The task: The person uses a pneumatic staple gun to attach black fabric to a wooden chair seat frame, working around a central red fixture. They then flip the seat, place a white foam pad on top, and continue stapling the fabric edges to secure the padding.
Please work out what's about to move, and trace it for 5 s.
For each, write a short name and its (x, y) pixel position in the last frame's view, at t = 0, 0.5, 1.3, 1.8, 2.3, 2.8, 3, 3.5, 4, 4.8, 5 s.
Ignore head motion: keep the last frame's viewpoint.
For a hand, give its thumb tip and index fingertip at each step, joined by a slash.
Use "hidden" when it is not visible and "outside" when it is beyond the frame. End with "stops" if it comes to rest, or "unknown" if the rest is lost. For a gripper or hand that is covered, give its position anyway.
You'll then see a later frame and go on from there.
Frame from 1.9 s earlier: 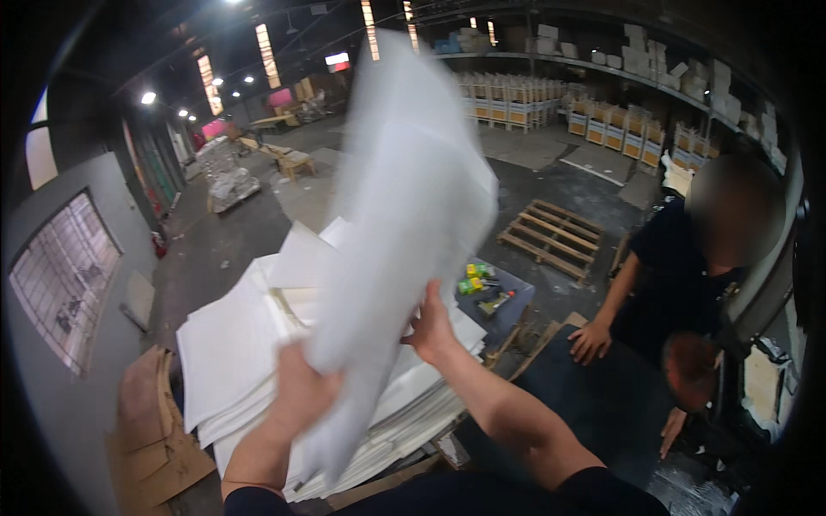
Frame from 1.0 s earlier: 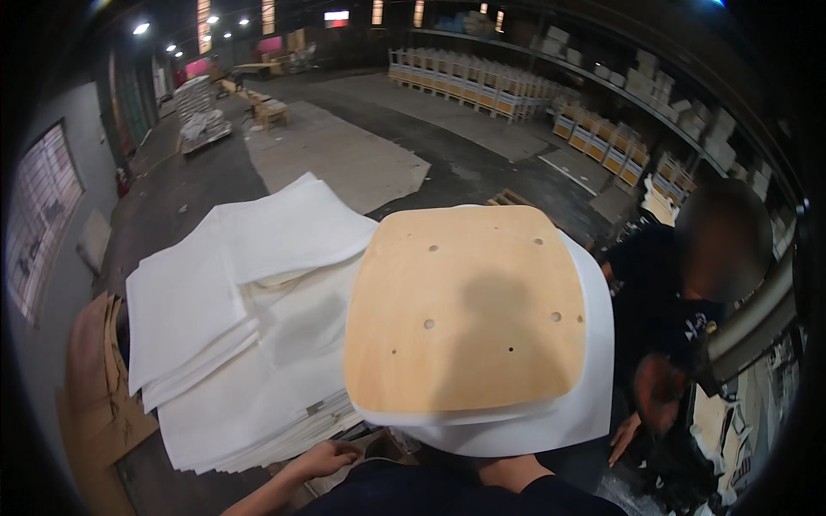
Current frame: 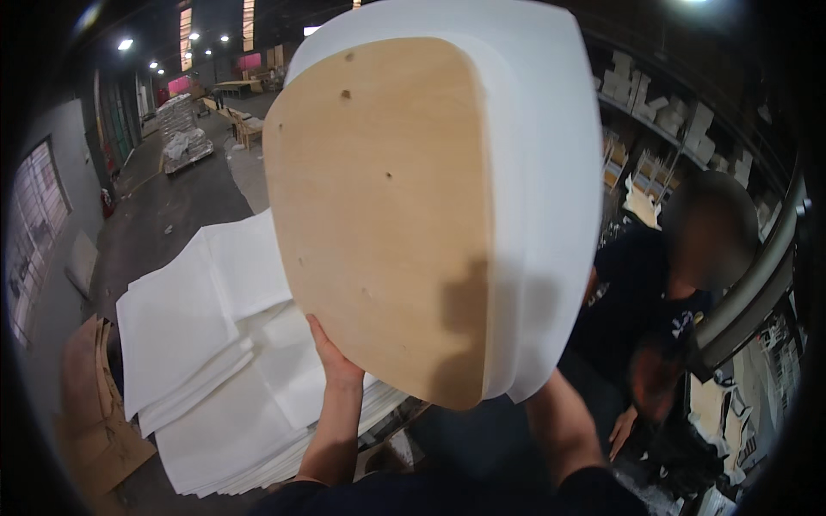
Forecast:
wooden seat board with white foam padding: (407, 213) (415, 174) (497, 350) (561, 393) (565, 407) (544, 430) (539, 434) (535, 432) (540, 425) (538, 435) (536, 434)
left hand: (304, 314)/(329, 291) (288, 284)/(313, 255) (397, 314)/(415, 312) (452, 320)/(470, 326) (444, 340)/(463, 349) (458, 378)/(464, 386) (460, 394)/(461, 393) (449, 403)/(450, 396) (459, 412)/(454, 392) stops
right hand: (508, 301)/(487, 271) (520, 295)/(515, 262) (555, 451)/(549, 432) (602, 485)/(595, 466) (611, 485)/(600, 473) (571, 499)/(569, 494) (563, 502)/(564, 497) (560, 503)/(560, 500) (556, 509)/(558, 505) (550, 506)/(563, 515) (549, 506)/outside

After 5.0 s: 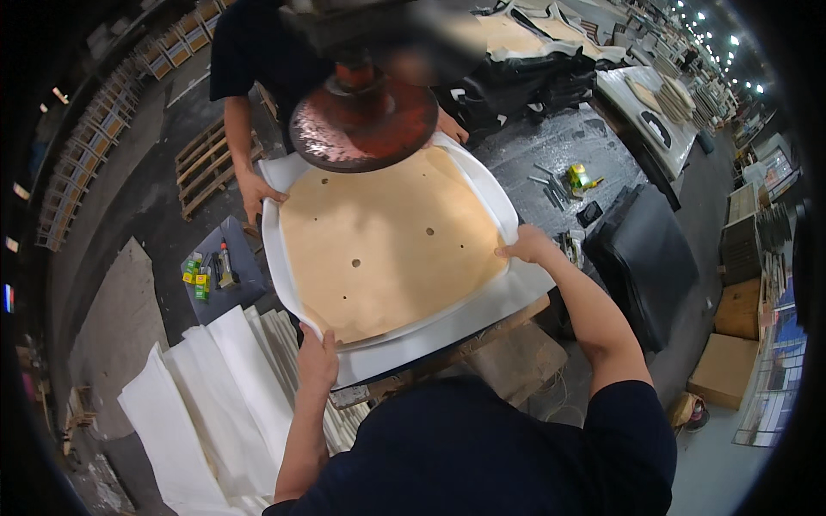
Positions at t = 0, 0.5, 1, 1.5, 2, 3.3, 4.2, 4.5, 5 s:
left hand: (327, 332)/(303, 325) (288, 343)/(292, 340) (295, 327)/(302, 327) (290, 326)/(298, 325) (287, 321)/(296, 321) (301, 327)/(298, 336) (303, 329)/(305, 337) (305, 329)/(308, 335) (314, 324)/(306, 338)
right hand: (492, 256)/(518, 247) (493, 258)/(510, 246) (500, 246)/(501, 241) (508, 244)/(507, 242) (507, 241)/(511, 244) (502, 230)/(497, 230) (508, 227)/(504, 231) (513, 222)/(509, 227) (502, 218)/(513, 232)

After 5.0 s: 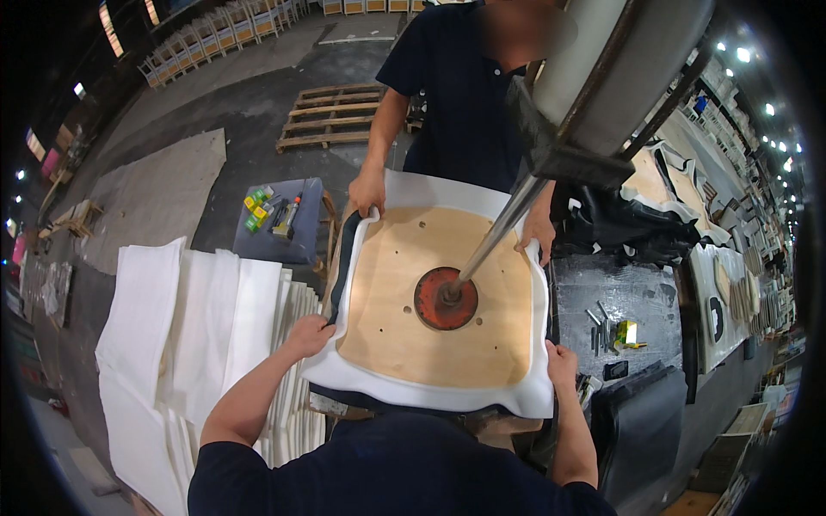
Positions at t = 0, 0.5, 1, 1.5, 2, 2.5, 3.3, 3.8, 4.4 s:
black fabric sheet: (419, 409) (413, 407) (420, 404) (420, 404) (428, 406) (432, 392) (436, 372) stops
left hand: (338, 326)/(323, 332) (335, 327)/(319, 333) (399, 347)/(385, 345) (394, 369)/(390, 360) (389, 405)/(404, 396) (406, 383)/(404, 376) (410, 359)/(398, 358) (407, 364)/(399, 361) (406, 376)/(399, 370)
right hand: (547, 338)/(548, 355) (539, 341)/(552, 361) (480, 356)/(497, 348) (480, 376)/(494, 358) (462, 421)/(461, 404) (475, 390)/(475, 385) (479, 371)/(490, 372) stops

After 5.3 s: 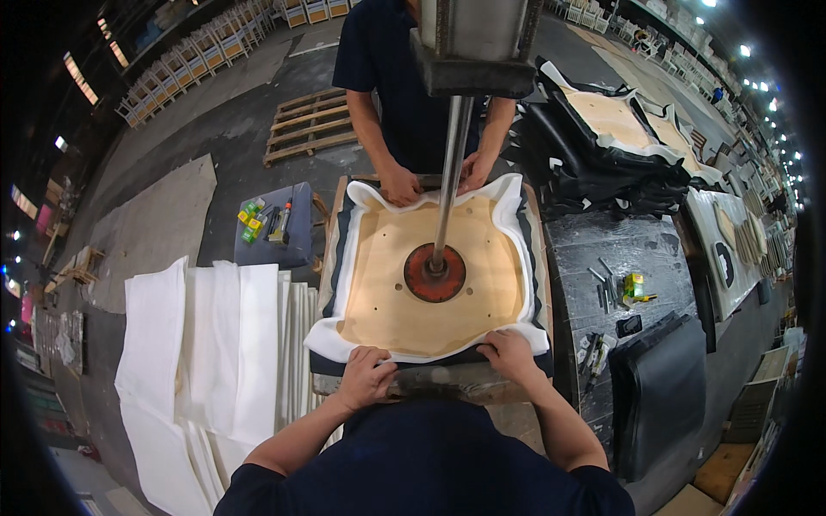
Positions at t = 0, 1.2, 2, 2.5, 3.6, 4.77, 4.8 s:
black fabric sheet: (435, 361) (411, 378) (425, 393) (418, 385) stops
left hand: (393, 375)/(394, 366) (342, 354)/(351, 349) (339, 379)/(343, 373) (302, 353)/(297, 343) (333, 269)/(329, 275) (333, 293)/(336, 293) (335, 293)/(337, 293)
right hand: (478, 348)/(488, 345) (514, 369)/(506, 360) (509, 398)/(505, 390) (567, 380)/(569, 376) (524, 309)/(524, 305) (529, 331)/(536, 312) (530, 331)/(537, 311)

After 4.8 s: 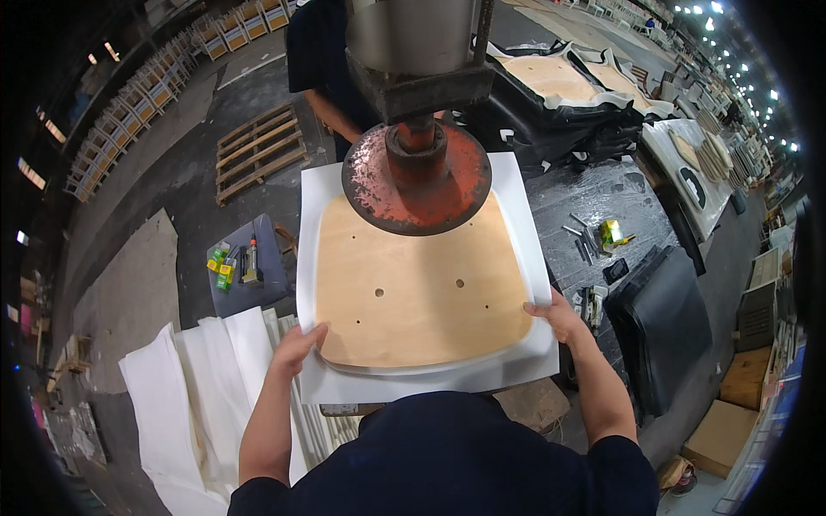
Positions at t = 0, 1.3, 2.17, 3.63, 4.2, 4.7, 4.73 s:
black fabric sheet: (433, 393) (433, 393) (436, 400) (451, 392) (438, 395) (426, 398) (425, 398)
left hand: (323, 324)/(325, 322) (400, 380)/(400, 369) (315, 354)/(318, 351) (314, 318)/(320, 331) stops
right hand: (522, 306)/(523, 284) (468, 360)/(471, 352) (542, 300)/(540, 298) (530, 267)/(530, 272) stops

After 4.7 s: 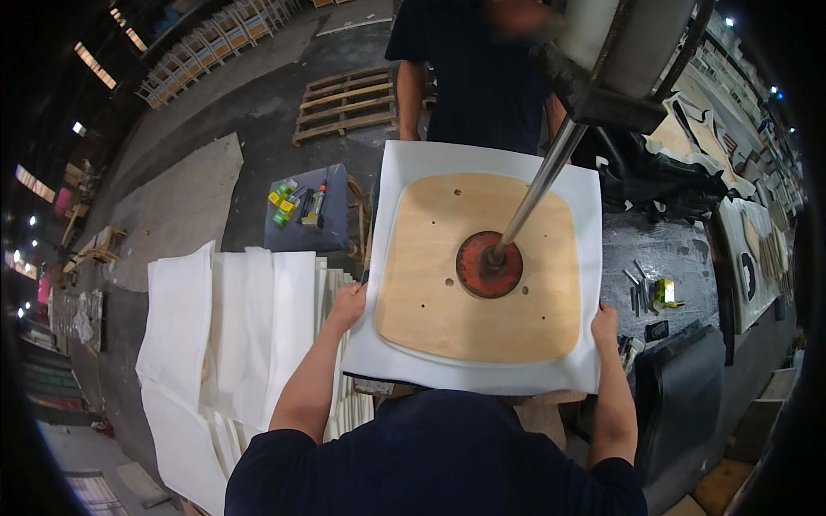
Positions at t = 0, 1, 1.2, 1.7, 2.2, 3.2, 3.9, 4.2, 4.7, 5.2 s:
black fabric sheet: (452, 392) (460, 376) (470, 378) (483, 364) (469, 371) (481, 351) (482, 361) (476, 357) (464, 368) (467, 371)
left hand: (372, 279)/(374, 291) (395, 311)/(389, 311) (435, 386)/(438, 368) (459, 367)/(443, 356) (443, 374)/(437, 361) (463, 352)/(442, 348) (464, 352)/(442, 349) (458, 352)/(441, 348) (405, 349)/(407, 343) (425, 374)/(429, 361)
right hand: (592, 298)/(591, 303) (579, 317)/(584, 318) (527, 383)/(533, 373) (513, 367)/(520, 362) (508, 373)/(515, 368) (510, 350)/(519, 350) (517, 335)/(526, 331) (523, 292)/(528, 279) (530, 382)/(534, 369) (511, 381)/(512, 367)

